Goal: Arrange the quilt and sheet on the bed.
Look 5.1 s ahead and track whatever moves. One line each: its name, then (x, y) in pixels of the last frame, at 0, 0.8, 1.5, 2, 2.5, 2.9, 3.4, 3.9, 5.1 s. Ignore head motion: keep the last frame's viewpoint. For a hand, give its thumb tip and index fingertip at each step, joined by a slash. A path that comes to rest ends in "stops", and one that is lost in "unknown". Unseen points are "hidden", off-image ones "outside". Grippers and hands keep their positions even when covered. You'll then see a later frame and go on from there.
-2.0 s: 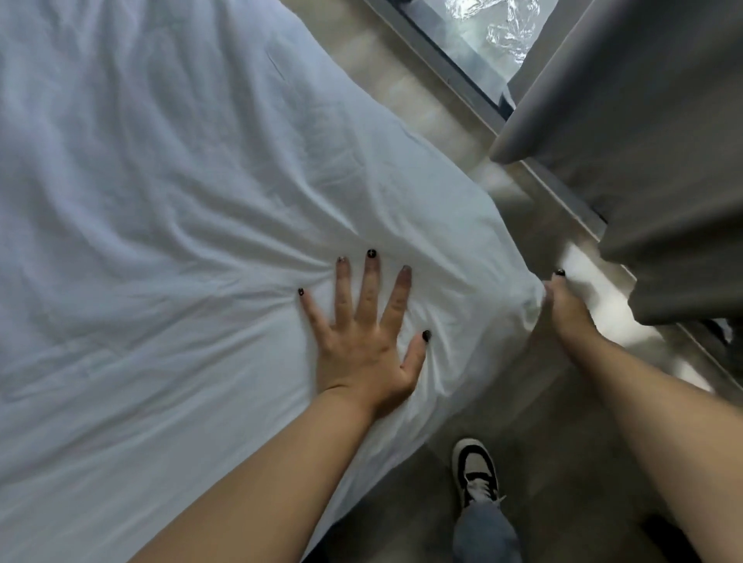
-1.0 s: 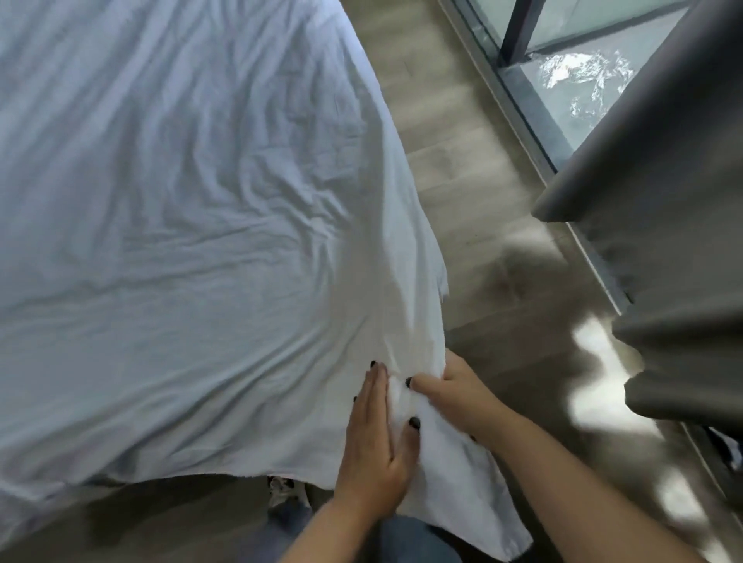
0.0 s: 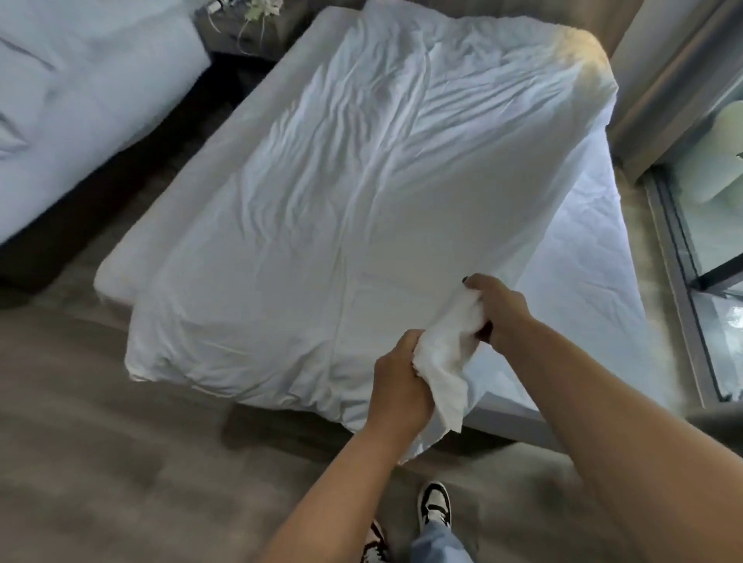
white quilt: (371, 209) (252, 243) (231, 274) (271, 275) (271, 285) (278, 281) (287, 282) (395, 153) (395, 153)
left hand: (438, 357)/(435, 344) (155, 362)/(161, 359) (159, 349)/(151, 359) (191, 293)/(193, 305) (164, 307)/(161, 328) (203, 291)/(203, 269) (219, 321)/(219, 295) (181, 245)/(198, 224) outside
right hand: (460, 285)/(468, 297) (193, 267)/(203, 257) (165, 312)/(162, 314) (318, 337)/(347, 370) (324, 378)/(317, 391) (316, 316)/(325, 305) (339, 347)/(366, 332) (263, 270)/(295, 251) (51, 156)/(101, 132)

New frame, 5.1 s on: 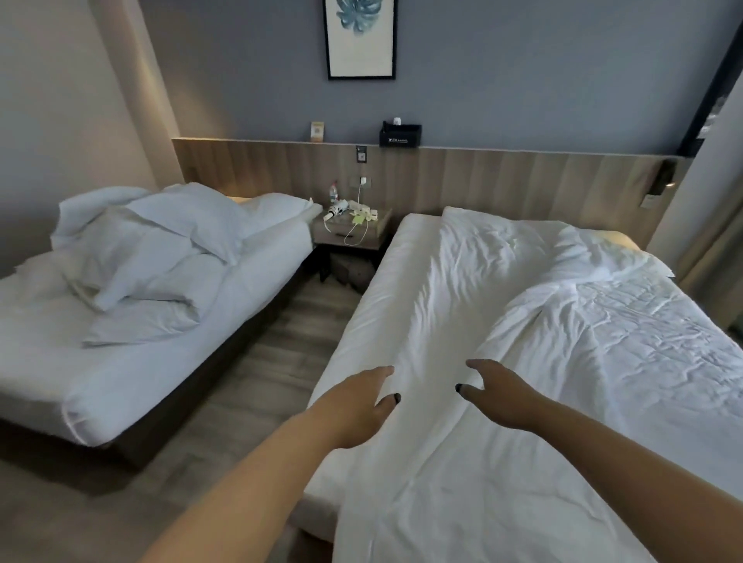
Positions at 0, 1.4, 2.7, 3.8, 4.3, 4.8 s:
white quilt: (505, 337) (505, 337) (505, 337) (505, 337) (505, 337) (577, 327)
left hand: (398, 391)/(392, 359) (277, 221)/(284, 217) (440, 215)/(448, 215) (466, 253)/(476, 248) (516, 248)/(529, 248) (563, 252)/(572, 252)
right hand: (456, 383)/(467, 357) (319, 248)/(335, 248) (445, 225)/(455, 230) (505, 254)/(519, 256) (520, 259)/(535, 261) (526, 262)/(541, 264)

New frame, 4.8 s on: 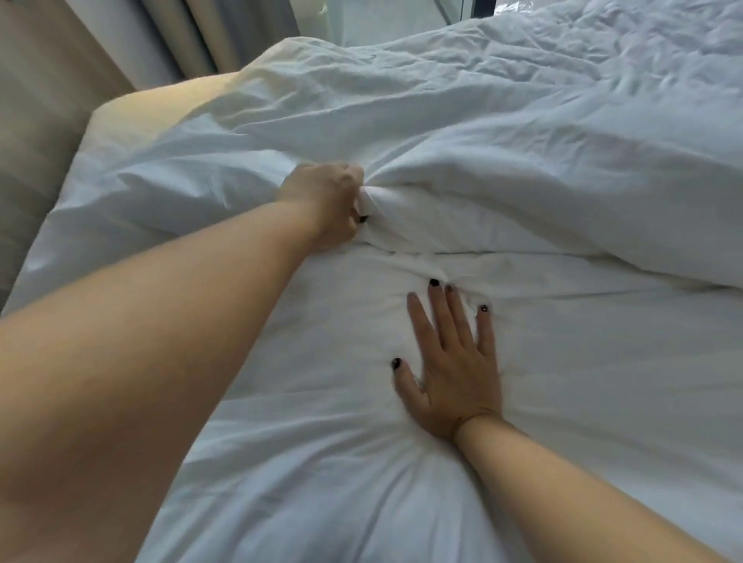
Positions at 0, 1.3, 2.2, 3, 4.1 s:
white quilt: (441, 250) (435, 272) (340, 368) (323, 411) (456, 359)
left hand: (354, 208)/(352, 181) (398, 162)/(350, 110) outside outside outside
right hand: (400, 360)/(415, 296) (405, 357)/(418, 297) outside outside outside

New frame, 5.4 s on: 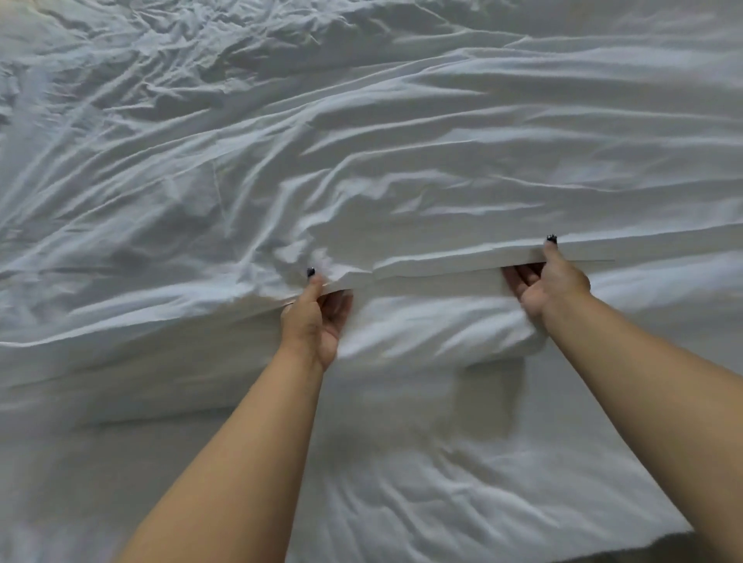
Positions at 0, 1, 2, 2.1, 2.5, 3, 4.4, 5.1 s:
white quilt: (371, 197) (547, 159) (656, 147) (667, 146) (624, 143) (615, 157) (632, 119) (711, 148)
left hand: (324, 272)/(330, 274) (521, 209)/(527, 207) unknown
right hand: (538, 232)/(532, 242) (742, 190)/(717, 208) unknown

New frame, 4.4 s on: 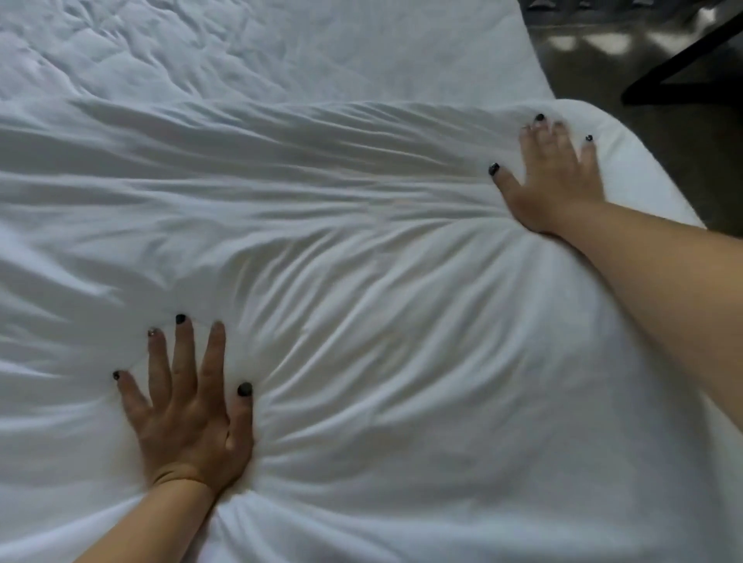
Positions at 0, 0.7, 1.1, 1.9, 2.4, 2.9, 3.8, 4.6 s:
white quilt: (348, 313) (399, 424) (257, 456) outside outside outside outside outside
left hand: (240, 383)/(214, 323) (231, 425)/(188, 369) outside outside outside outside outside outside
right hand: (499, 167)/(531, 128) (669, 387)/(703, 334) (249, 470)/(308, 393) outside outside outside outside outside

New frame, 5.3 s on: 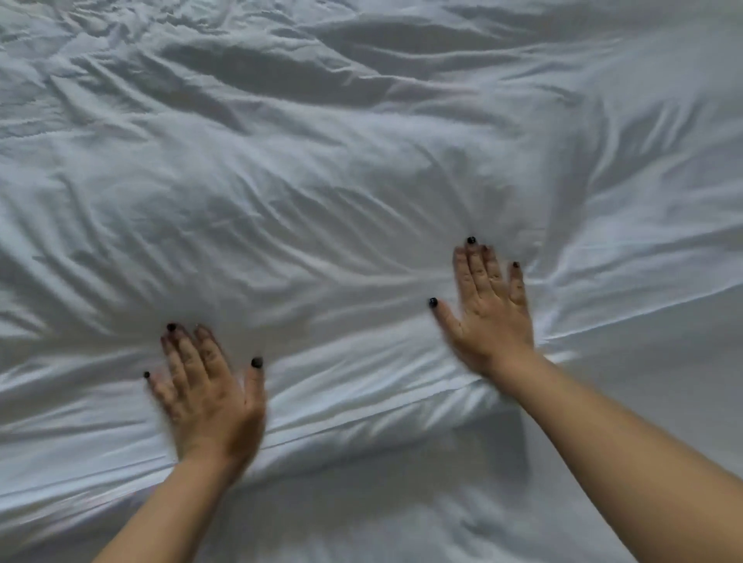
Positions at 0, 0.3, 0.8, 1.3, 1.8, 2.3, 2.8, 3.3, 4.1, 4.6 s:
white quilt: (371, 232) (529, 195) (618, 178) outside outside outside outside outside outside outside
left hand: (253, 361)/(195, 333) (461, 324)/(405, 282) (673, 333)/(667, 297) outside/(715, 290) outside outside outside outside outside outside
right hand: (436, 300)/(462, 249) (678, 269)/(708, 232) outside/(730, 268) outside outside outside outside outside outside (715, 51)/(704, 68)

